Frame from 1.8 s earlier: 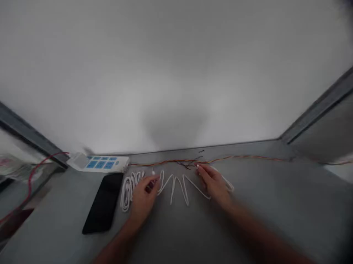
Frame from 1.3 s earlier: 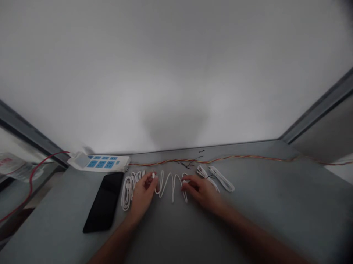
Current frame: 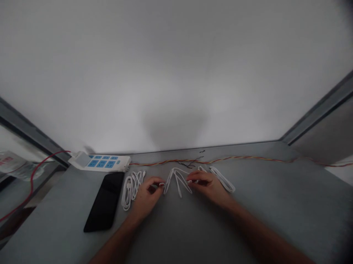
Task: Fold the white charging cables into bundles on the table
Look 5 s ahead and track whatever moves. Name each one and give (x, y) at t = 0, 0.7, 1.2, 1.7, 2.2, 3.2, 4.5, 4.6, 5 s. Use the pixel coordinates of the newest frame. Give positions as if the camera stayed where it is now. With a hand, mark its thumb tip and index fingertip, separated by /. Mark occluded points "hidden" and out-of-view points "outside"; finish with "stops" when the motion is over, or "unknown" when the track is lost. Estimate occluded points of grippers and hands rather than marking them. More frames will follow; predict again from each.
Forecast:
white charging cable: (177, 180) (177, 180) (177, 180) (177, 180) (177, 190) (175, 187) (174, 183) stops
left hand: (162, 186)/(165, 183) (162, 186)/(165, 184) (161, 186)/(164, 184) (162, 184)/(165, 179) (167, 187)/(163, 188) (172, 190)/(165, 189) (169, 185)/(166, 179) (170, 185)/(169, 181) (166, 183)/(165, 180)
right hand: (188, 183)/(186, 182) (190, 182)/(187, 181) (190, 182)/(187, 181) (190, 177)/(186, 175) (186, 190)/(191, 185) (178, 192)/(191, 187) (181, 188)/(194, 185) (180, 188)/(192, 185) (181, 186)/(194, 181)

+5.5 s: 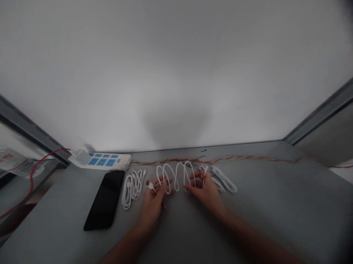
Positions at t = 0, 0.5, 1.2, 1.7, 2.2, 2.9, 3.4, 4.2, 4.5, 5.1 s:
white charging cable: (176, 177) (176, 175) (177, 174) (177, 174) (177, 174) (177, 175) (179, 186) (177, 197) (176, 200) (181, 193)
left hand: (167, 181)/(167, 177) (165, 180)/(165, 177) (165, 180)/(162, 175) (165, 180)/(162, 176) (165, 180)/(163, 176) (166, 181)/(164, 177) (175, 189)/(174, 182) (186, 207)/(184, 187) (178, 212)/(188, 197) (181, 198)/(183, 187)
right hand: (186, 184)/(199, 178) (188, 181)/(201, 176) (189, 179)/(201, 175) (188, 180)/(198, 175) (189, 180)/(199, 175) (188, 181)/(196, 176) (182, 188)/(179, 178) (179, 192)/(178, 199) (178, 195)/(173, 192) (184, 186)/(183, 187)

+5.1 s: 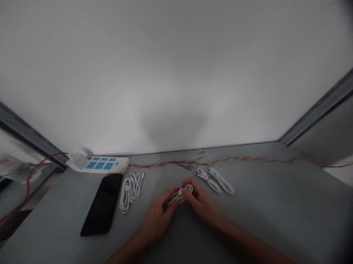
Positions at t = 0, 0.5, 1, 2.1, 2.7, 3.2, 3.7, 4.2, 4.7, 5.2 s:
white charging cable: (179, 196) (184, 199) (179, 191) (174, 184) (178, 189) (179, 191) (181, 191) (179, 190) stops
black twist tie: (184, 166) (184, 166) (183, 166) (186, 175) hidden hidden (172, 189) (172, 188) (173, 191) hidden
tied white cable bundle: (209, 180) (209, 180) (215, 178) stops
left hand: (179, 200)/(181, 189) (181, 205)/(184, 192) (175, 198)/(178, 187) (173, 192)/(178, 187) (178, 196)/(182, 188) (177, 194)/(180, 206) (176, 194)/(181, 189) (176, 194)/(179, 187) (175, 195)/(179, 189) (174, 200)/(181, 191)
right hand: (182, 189)/(181, 190) (182, 187)/(183, 192) (190, 175)/(187, 170) (189, 176)/(191, 183) (181, 194)/(179, 198) (179, 195)/(181, 205) (181, 198)/(177, 200) (177, 199)/(173, 198) (176, 194)/(176, 198) (178, 192)/(177, 201)

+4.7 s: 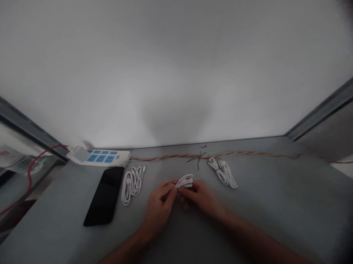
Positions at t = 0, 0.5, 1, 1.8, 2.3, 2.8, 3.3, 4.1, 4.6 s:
white charging cable: (183, 183) (184, 183) (183, 179) (183, 175) (183, 175) (182, 174) (213, 173) (217, 174) (217, 174)
white charging cable: (136, 180) (136, 180) (136, 180) (136, 180) (136, 180) (136, 180) (138, 176) (169, 183) (177, 186)
left hand: (176, 188)/(181, 183) (175, 194)/(183, 185) (176, 197)/(184, 182) (184, 211)/(184, 183) (187, 215)/(186, 184) (185, 213)/(186, 182) (158, 185)/(159, 175) (171, 186)/(169, 177) (160, 178)/(162, 171)
right hand: (177, 187)/(177, 192) (180, 185)/(178, 194) (180, 182)/(182, 193) (184, 184)/(183, 192) (185, 184)/(182, 190) (187, 181)/(183, 181) (214, 172)/(217, 179) (184, 190)/(183, 191) (194, 168)/(192, 165)

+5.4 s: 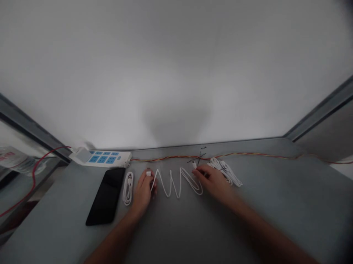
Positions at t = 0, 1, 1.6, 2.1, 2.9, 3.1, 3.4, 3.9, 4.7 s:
white charging cable: (174, 183) (175, 175) (174, 175) (172, 173) (178, 176) (178, 173) stops
left hand: (154, 176)/(154, 177) (169, 182)/(162, 179) (170, 183)/(163, 180) (162, 178)/(155, 173) (157, 174)/(159, 176) (151, 170)/(154, 168) (156, 172)/(157, 167) (162, 180)/(163, 177) (164, 183)/(166, 181)
right hand: (193, 170)/(193, 176) (187, 181)/(189, 167) (186, 183)/(184, 178) (194, 179)/(192, 183) (204, 160)/(197, 167) (209, 156)/(206, 166) (204, 163)/(197, 163) (194, 175)/(187, 172) (191, 181)/(184, 179)

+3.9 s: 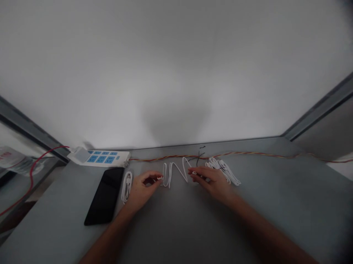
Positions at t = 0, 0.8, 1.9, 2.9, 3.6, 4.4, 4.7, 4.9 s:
white charging cable: (176, 172) (175, 172) (175, 172) (175, 172) (172, 173) (173, 180) (172, 179) (171, 177)
left hand: (161, 179)/(162, 176) (162, 182)/(165, 180) (163, 182)/(164, 180) (163, 183)/(164, 180) (157, 174)/(158, 177) (166, 187)/(162, 183) (169, 184)/(161, 180) (168, 181)/(162, 172)
right hand: (193, 175)/(186, 171) (189, 181)/(183, 178) (190, 181)/(183, 179) (190, 181)/(183, 179) (189, 174)/(190, 173) (189, 191)/(192, 186) (189, 187)/(192, 183) (188, 183)/(190, 180)

